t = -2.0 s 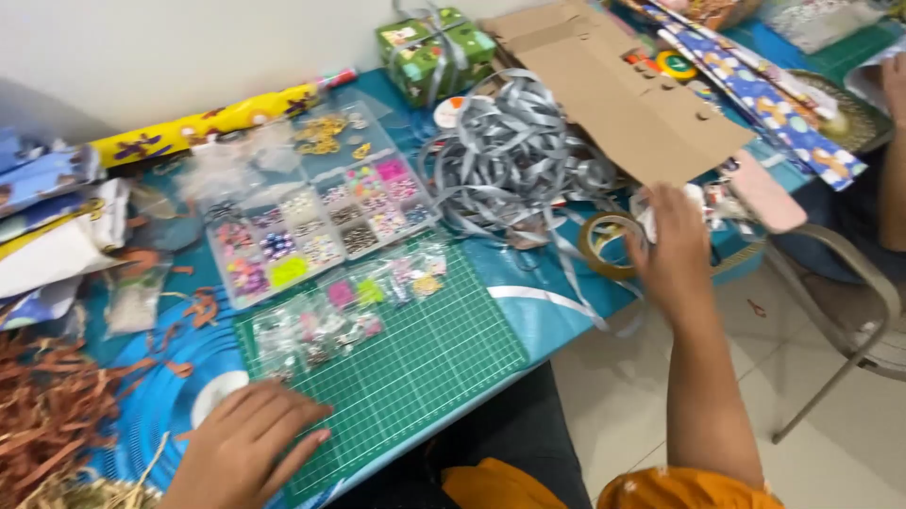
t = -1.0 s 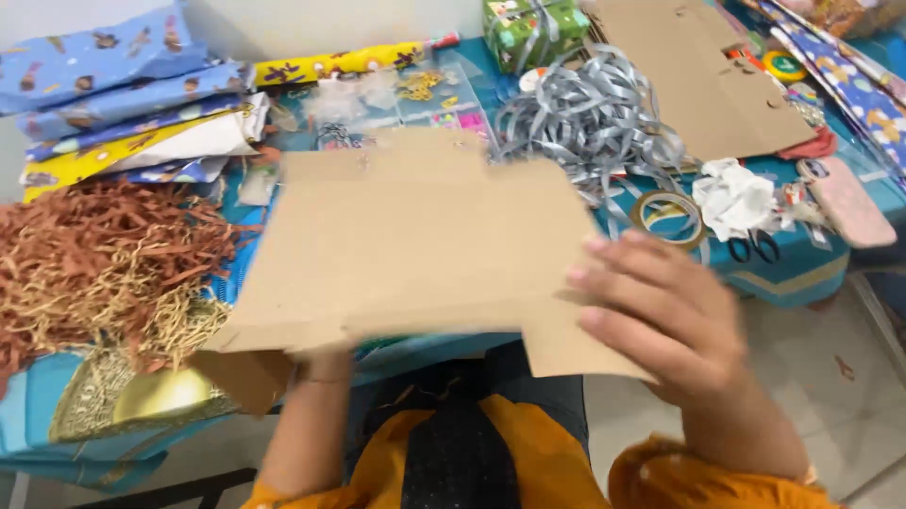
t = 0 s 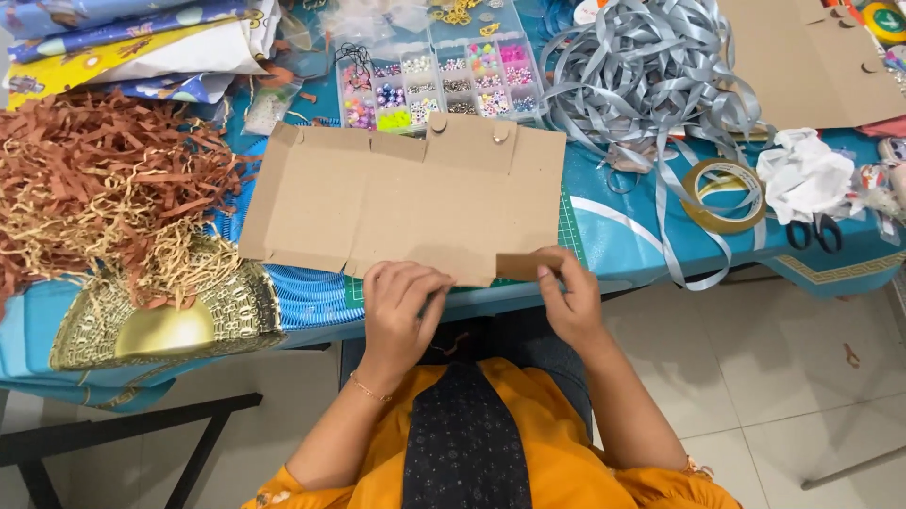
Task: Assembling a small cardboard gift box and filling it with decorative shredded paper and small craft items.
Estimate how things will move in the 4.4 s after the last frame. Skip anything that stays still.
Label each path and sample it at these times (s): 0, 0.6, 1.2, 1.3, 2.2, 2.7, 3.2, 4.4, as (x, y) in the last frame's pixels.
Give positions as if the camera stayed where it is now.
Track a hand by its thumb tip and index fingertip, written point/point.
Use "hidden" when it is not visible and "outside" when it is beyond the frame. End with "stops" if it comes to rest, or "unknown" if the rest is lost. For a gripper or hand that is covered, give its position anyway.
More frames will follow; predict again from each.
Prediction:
brown cardboard folding gift box: (411, 198) (404, 200) (407, 192) (403, 193) (402, 199) (405, 203) (403, 206) (392, 220)
left hand: (447, 281)/(454, 277) (474, 263)/(482, 245) (498, 262)/(494, 261) (488, 258)/(488, 256) (498, 263)/(500, 264) (503, 266)/(509, 267) (507, 263)/(505, 264) (400, 325)/(391, 268)
right hand: (549, 266)/(534, 256) (494, 260)/(487, 250) (494, 304)/(489, 298) (481, 302)/(477, 300) (512, 279)/(499, 281) (516, 275)/(513, 276) (515, 274)/(512, 276) (496, 304)/(489, 275)

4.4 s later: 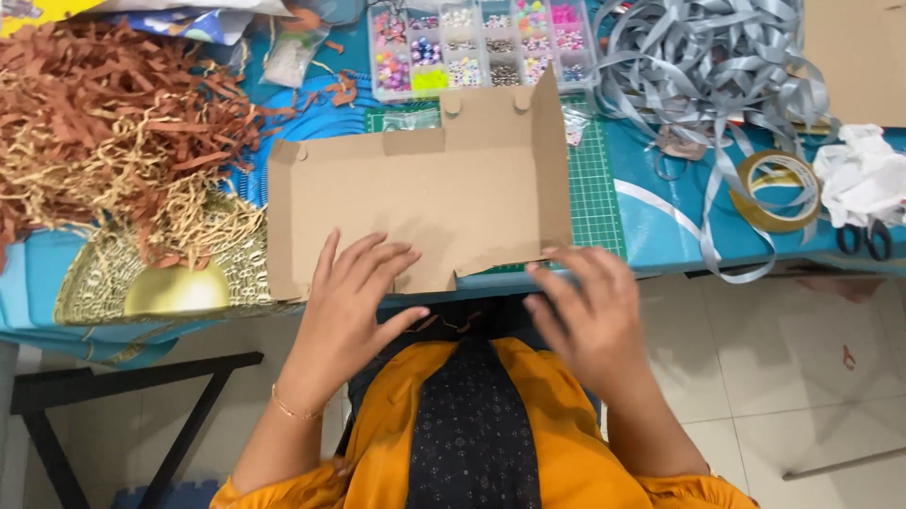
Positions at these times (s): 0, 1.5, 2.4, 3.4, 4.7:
brown cardboard folding gift box: (422, 198) (471, 187) (466, 183) (467, 183) (578, 185)
left hand: (426, 312)/(421, 252) (484, 252)/(481, 253) (482, 279)/(485, 256) (482, 266)/(481, 262) (548, 80)/(557, 89)
right hand: (530, 298)/(528, 268) (490, 272)/(494, 283) (497, 269)/(497, 254) (570, 115)/(581, 93) (499, 348)/(508, 342)

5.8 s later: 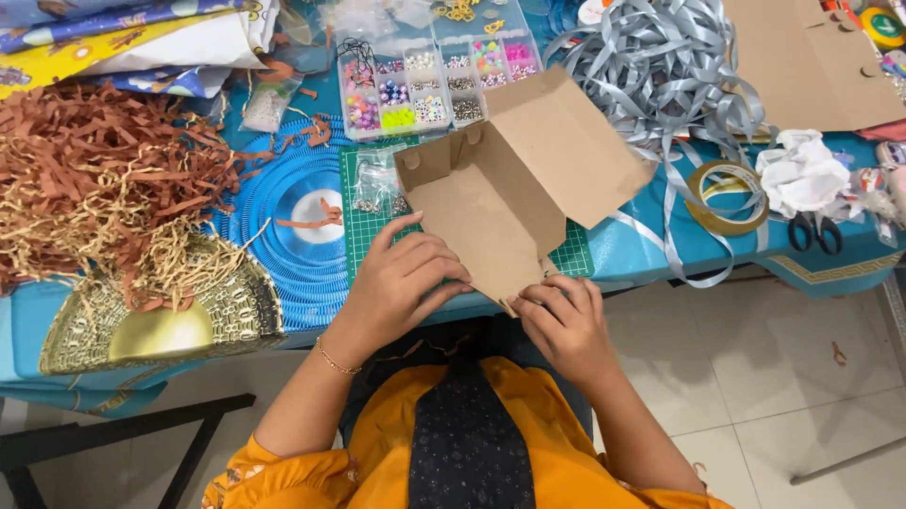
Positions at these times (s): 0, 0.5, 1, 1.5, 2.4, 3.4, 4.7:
brown cardboard folding gift box: (507, 191) (503, 192) (505, 187) (521, 194) (521, 194) (531, 182) (515, 189)
left hand: (471, 282)/(465, 278) (477, 268)/(466, 269) (465, 277)/(476, 261) (477, 278)/(488, 267) (482, 302)/(478, 275) (564, 245)/(548, 247) (533, 266)/(527, 262)
right hand: (519, 306)/(511, 301) (489, 313)/(488, 311) (491, 292)/(486, 294) (489, 291)/(491, 305) (488, 285)/(488, 283) (561, 269)/(556, 270) (561, 262)/(550, 247)

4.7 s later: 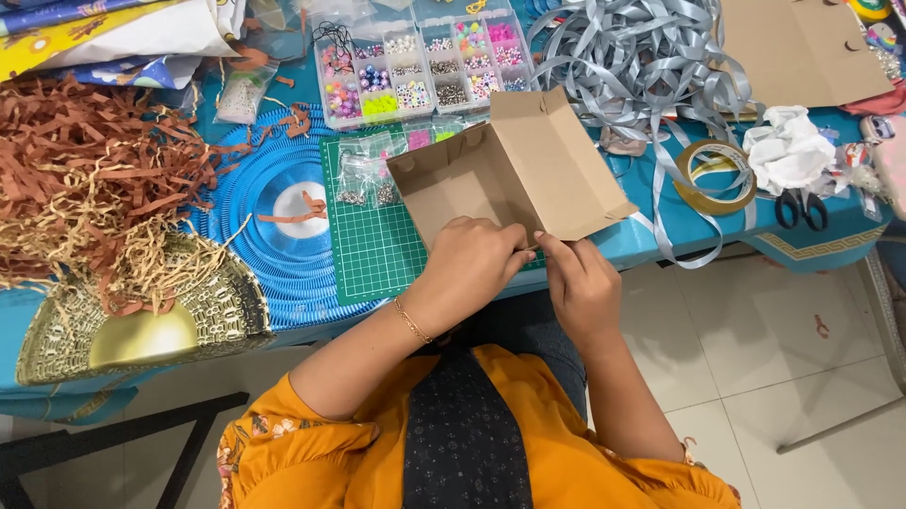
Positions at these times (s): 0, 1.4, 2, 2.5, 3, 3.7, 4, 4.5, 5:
brown cardboard folding gift box: (503, 177) (463, 190) (483, 201) (479, 210) (482, 207) (489, 198) (494, 203) (478, 208) (473, 153)
left hand: (523, 255)/(517, 251) (425, 272)/(372, 201) (420, 279)/(420, 274) (415, 295)/(420, 292) (417, 297)/(425, 285) (436, 299)/(440, 291) (401, 258)/(357, 202) (388, 240)/(343, 164) (399, 185)/(384, 88)
right hand: (551, 250)/(540, 235) (484, 198)/(476, 166) (441, 284)/(438, 298) (434, 303)/(436, 315) (436, 299)/(438, 310) (449, 290)/(441, 285) (452, 292)/(446, 290) (578, 194)/(581, 153) (556, 164)/(583, 118)

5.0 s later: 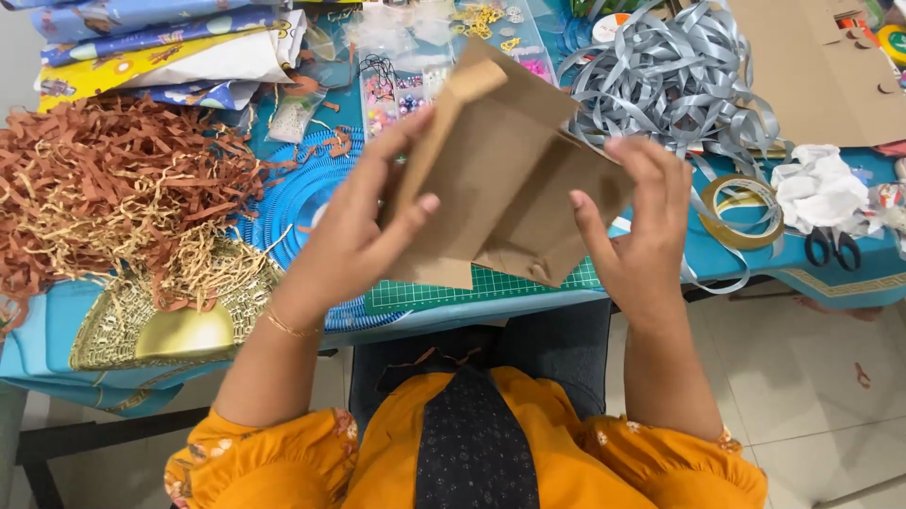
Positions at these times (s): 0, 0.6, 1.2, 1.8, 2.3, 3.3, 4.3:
brown cardboard folding gift box: (503, 177) (556, 197) (577, 228) (583, 235) (577, 226) (591, 224) (546, 197)
left hand: (434, 202)/(427, 116) (419, 251)/(413, 246) (433, 261)/(429, 262) (432, 260)/(437, 270) (441, 255)/(444, 258) (473, 295)/(467, 252) (478, 293)/(478, 275)
right hand: (579, 190)/(607, 149) (462, 217)/(446, 218) (448, 230)/(441, 226) (446, 247)/(443, 242) (441, 239)/(436, 233) (464, 260)/(455, 243) (582, 148)/(556, 127)

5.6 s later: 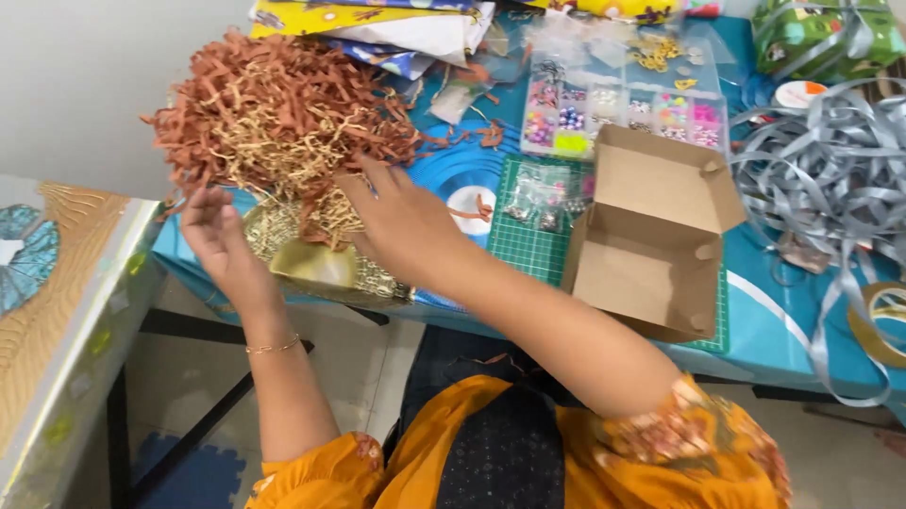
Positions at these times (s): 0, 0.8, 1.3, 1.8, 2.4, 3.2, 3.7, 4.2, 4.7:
handful of brown and tan shredded paper: (333, 177) (387, 74) (565, 105) (889, 161) (603, 268) (639, 261) (659, 251) (628, 269) (640, 275)
long rust-brown paper strip: hidden hidden hidden hidden hidden (559, 283) (539, 235) (498, 235) (515, 254)
left hand: (223, 209)/(208, 194) (308, 174)/(315, 160) (325, 180)/(332, 152) (484, 231)/(495, 168) (534, 276)/(541, 264) (549, 292)/(540, 293) (480, 258)/(478, 255) (414, 253)/(422, 231) (435, 268)/(445, 250)
right hand: (359, 236)/(340, 177) (436, 66)/(402, 41) unknown

